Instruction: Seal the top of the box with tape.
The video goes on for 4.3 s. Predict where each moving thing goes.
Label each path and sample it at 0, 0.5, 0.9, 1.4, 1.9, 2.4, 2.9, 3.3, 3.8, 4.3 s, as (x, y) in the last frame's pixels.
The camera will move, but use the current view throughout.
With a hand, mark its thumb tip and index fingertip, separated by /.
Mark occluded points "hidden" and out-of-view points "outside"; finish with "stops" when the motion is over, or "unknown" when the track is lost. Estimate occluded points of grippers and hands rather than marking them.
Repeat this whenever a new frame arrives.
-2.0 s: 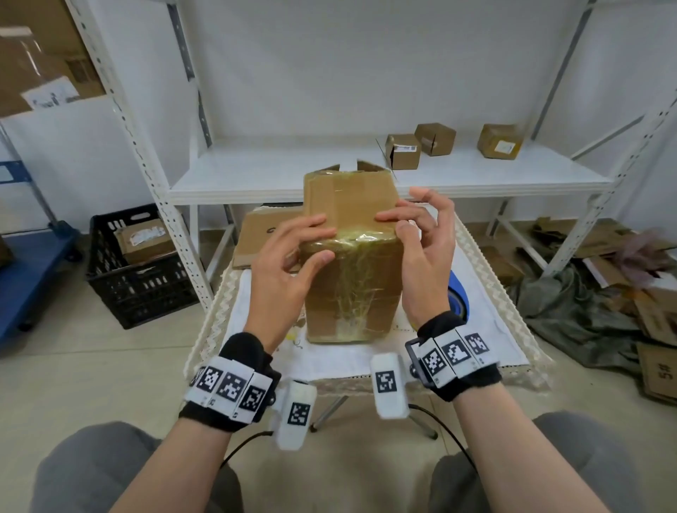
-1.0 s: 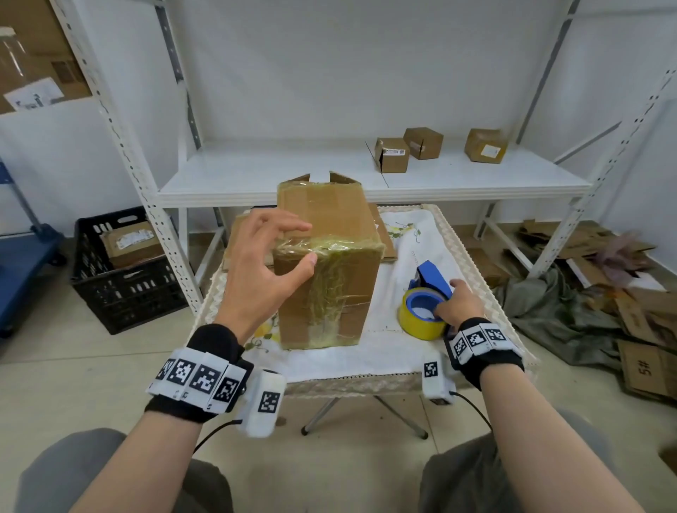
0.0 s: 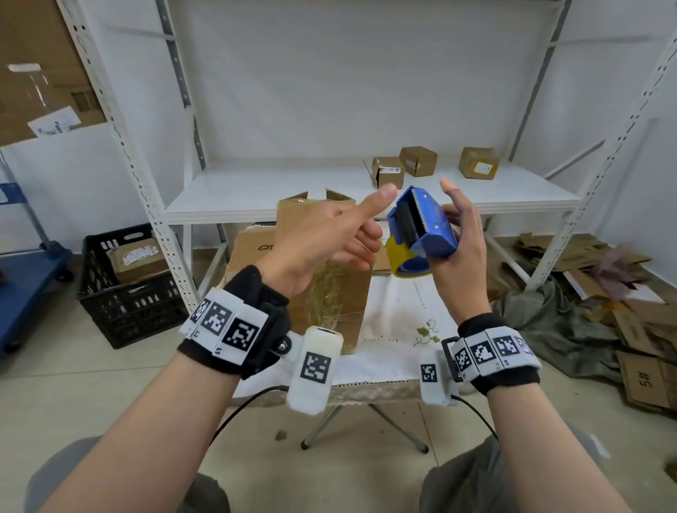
blue tape dispenser with yellow roll: (419, 233) (420, 234) (425, 242) (444, 258) (446, 262) (437, 261) (451, 266) (449, 268) (434, 256) (409, 318)
strip of clear tape: hidden hidden (394, 208) (390, 206) (404, 206) (404, 212) (397, 210) (388, 207) (441, 219) hidden
left hand: (392, 190)/(381, 237) (376, 221)/(371, 224) (384, 209)/(374, 216) (366, 177)/(358, 182) (390, 176)/(380, 180) (403, 174)/(394, 178) (378, 172)/(372, 175) (365, 161)/(359, 166) (441, 204)/(434, 204) (398, 201)/(383, 194)
right hand: (422, 242)/(445, 188) (418, 249)/(442, 196) (421, 261)/(449, 208) (447, 283)/(468, 226) (426, 279)/(462, 235) (416, 278)/(452, 238) (424, 284)/(458, 246) (425, 285)/(457, 247) (417, 265)/(446, 240) (404, 320)/(424, 311)

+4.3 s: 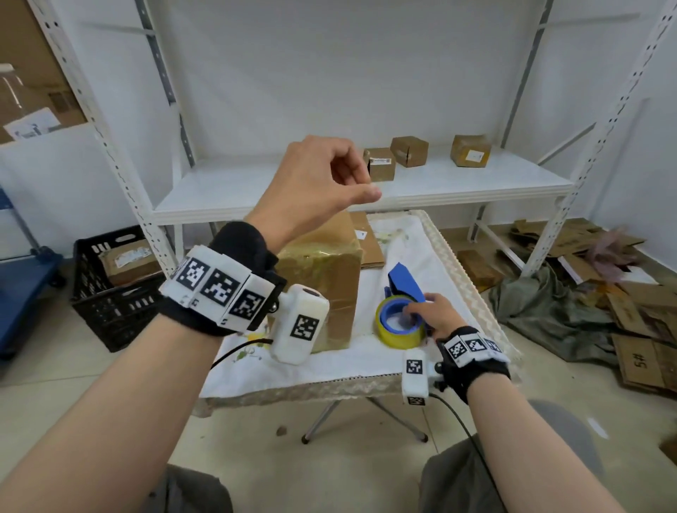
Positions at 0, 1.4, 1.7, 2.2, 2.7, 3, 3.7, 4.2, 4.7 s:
blue tape dispenser with yellow roll: (401, 310) (349, 319) stops
strip of clear tape: hidden (313, 254) (313, 255) (314, 254) (317, 250) (311, 253) (297, 254) (287, 254) (280, 257)
left hand: (382, 193)/(366, 186) (272, 259)/(263, 253) (274, 265)/(265, 259) (278, 266)/(270, 262) (280, 259)/(272, 257) (276, 261)/(266, 260) (277, 260)/(265, 260) (277, 259)/(264, 260) (276, 261)/(263, 251)
right hand: (398, 312)/(418, 302) (355, 252)/(369, 214) (354, 256)/(371, 217) (355, 253)/(367, 214) (356, 253)/(362, 202) (320, 257)/(339, 200) (284, 271)/(288, 195) (274, 262)/(284, 198) (273, 265)/(282, 203)

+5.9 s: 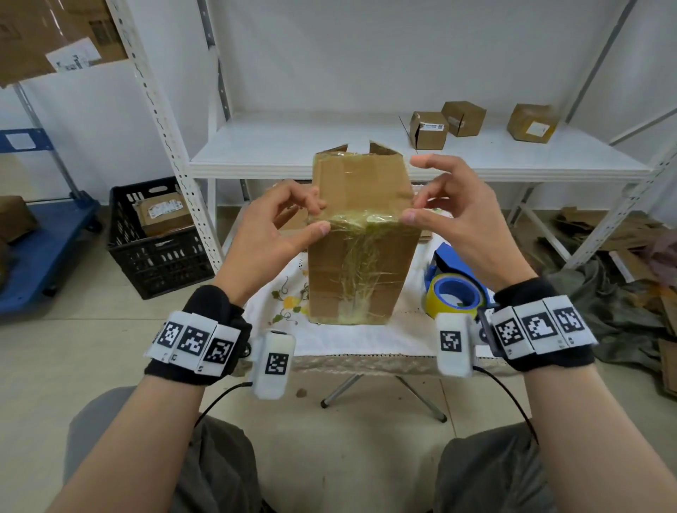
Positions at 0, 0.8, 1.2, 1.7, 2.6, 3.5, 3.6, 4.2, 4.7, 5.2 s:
left hand: (325, 229)/(312, 219) (331, 211)/(317, 207) (322, 211)/(324, 218) (340, 222)/(338, 220) (355, 222)/(354, 211) (344, 227)/(340, 212) (344, 227)/(341, 208) (359, 229)/(343, 232) (383, 229)/(357, 233) (327, 224)/(319, 224)
right hand: (403, 212)/(415, 163) (411, 219)/(413, 167) (415, 210)/(429, 180) (383, 217)/(395, 178) (363, 229)/(373, 193) (394, 219)/(409, 191) (396, 219)/(412, 187) (387, 219)/(407, 194) (393, 217)/(413, 196) (416, 223)/(426, 198)

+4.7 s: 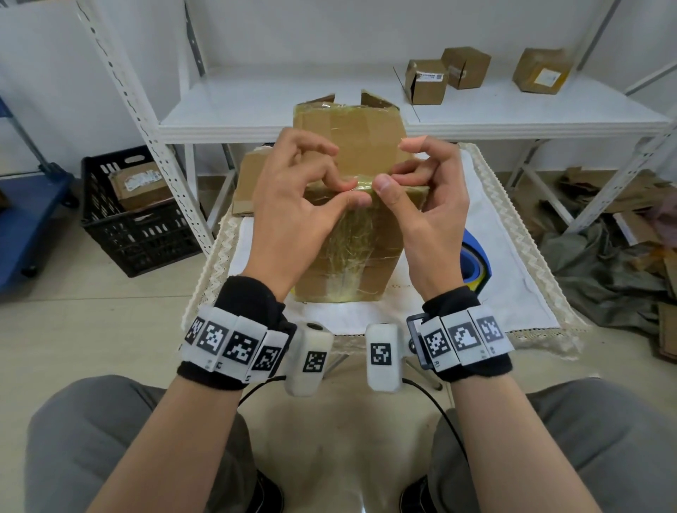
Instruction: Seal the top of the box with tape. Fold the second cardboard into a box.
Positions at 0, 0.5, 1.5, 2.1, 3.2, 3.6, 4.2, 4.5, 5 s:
taped brown cardboard box: (351, 207) (349, 202) (382, 101) (430, 109) (479, 142) (478, 145) (482, 135) stops
Sanrio cardboard carton: (252, 180) (252, 180) (252, 180) (252, 180) (252, 180) (252, 180) (252, 180) (252, 180) (315, 160)
left hand: (369, 193)/(339, 200) (302, 189)/(292, 189) (298, 195)/(317, 198) (357, 154)/(368, 162) (470, 197)/(431, 161) (462, 197)/(427, 164) (362, 155)/(357, 159) (319, 156)/(312, 164) (286, 180)/(252, 176)
right hand: (382, 178)/(406, 152) (410, 186)/(422, 154) (503, 142)/(469, 138) (479, 183)/(499, 157) (497, 199)/(519, 165) (504, 202)/(520, 184) (502, 129)/(504, 131) (406, 141)/(410, 142) (382, 178)/(409, 170)

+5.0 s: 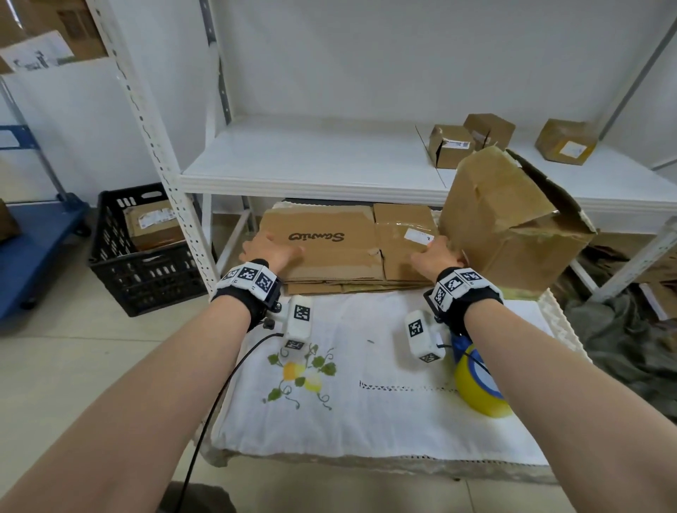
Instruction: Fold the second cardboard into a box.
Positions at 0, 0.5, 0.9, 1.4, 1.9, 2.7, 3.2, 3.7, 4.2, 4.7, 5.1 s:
Sanrio cardboard carton: (346, 244) (344, 241) (332, 222) (341, 232) (344, 257) (394, 279) (334, 288) (348, 292) (355, 274) (353, 275) (352, 286)
left hand: (308, 250)/(273, 240) (272, 239)/(251, 249) (238, 206)/(215, 228) (204, 229)/(198, 228) (264, 250)/(229, 231) (393, 293)/(349, 228) (395, 210)/(369, 212) (342, 268)/(348, 217) (274, 226)/(275, 191) (274, 201)/(281, 220) (297, 269)/(288, 276)
right hand: (410, 253)/(438, 245) (439, 240)/(453, 222) (431, 209)/(436, 221) (457, 236)/(456, 229) (476, 263)/(442, 252) unknown

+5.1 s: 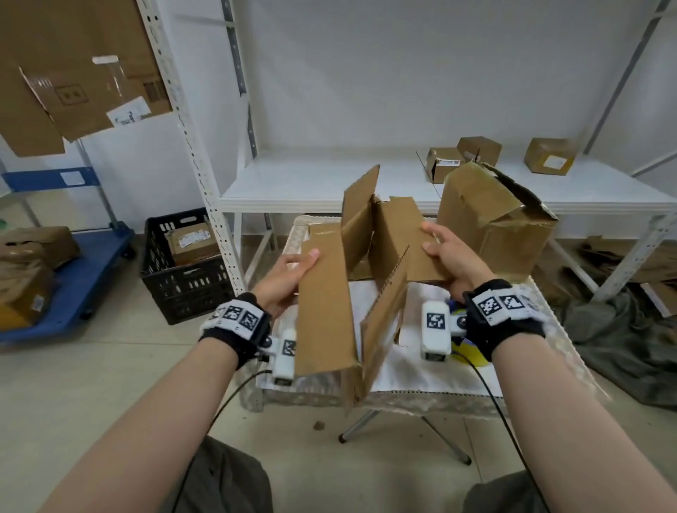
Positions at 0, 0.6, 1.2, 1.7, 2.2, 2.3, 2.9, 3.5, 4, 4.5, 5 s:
Sanrio cardboard carton: (363, 283) (363, 286) (364, 249) (372, 268) (377, 275) (377, 275) (385, 269) (383, 272) (368, 273) (355, 276) (371, 237)
left hand: (318, 252)/(310, 262) (359, 270)/(318, 251) (318, 231)/(289, 174) (347, 248)/(330, 181) (349, 250)/(355, 214) (346, 251)/(353, 214) (369, 233)/(372, 211) (363, 286)/(361, 212) (344, 288)/(335, 227) (344, 258)/(348, 208) (268, 183)/(311, 214)
right hand: (425, 246)/(417, 224) (396, 264)/(412, 225) (408, 235)/(416, 208) (419, 268)/(427, 231) (422, 240)/(440, 227) (441, 236)/(453, 220) (452, 208)/(445, 198) (458, 210)/(466, 190) (416, 271)/(414, 282) (411, 267)/(399, 270) (416, 193)/(405, 177)

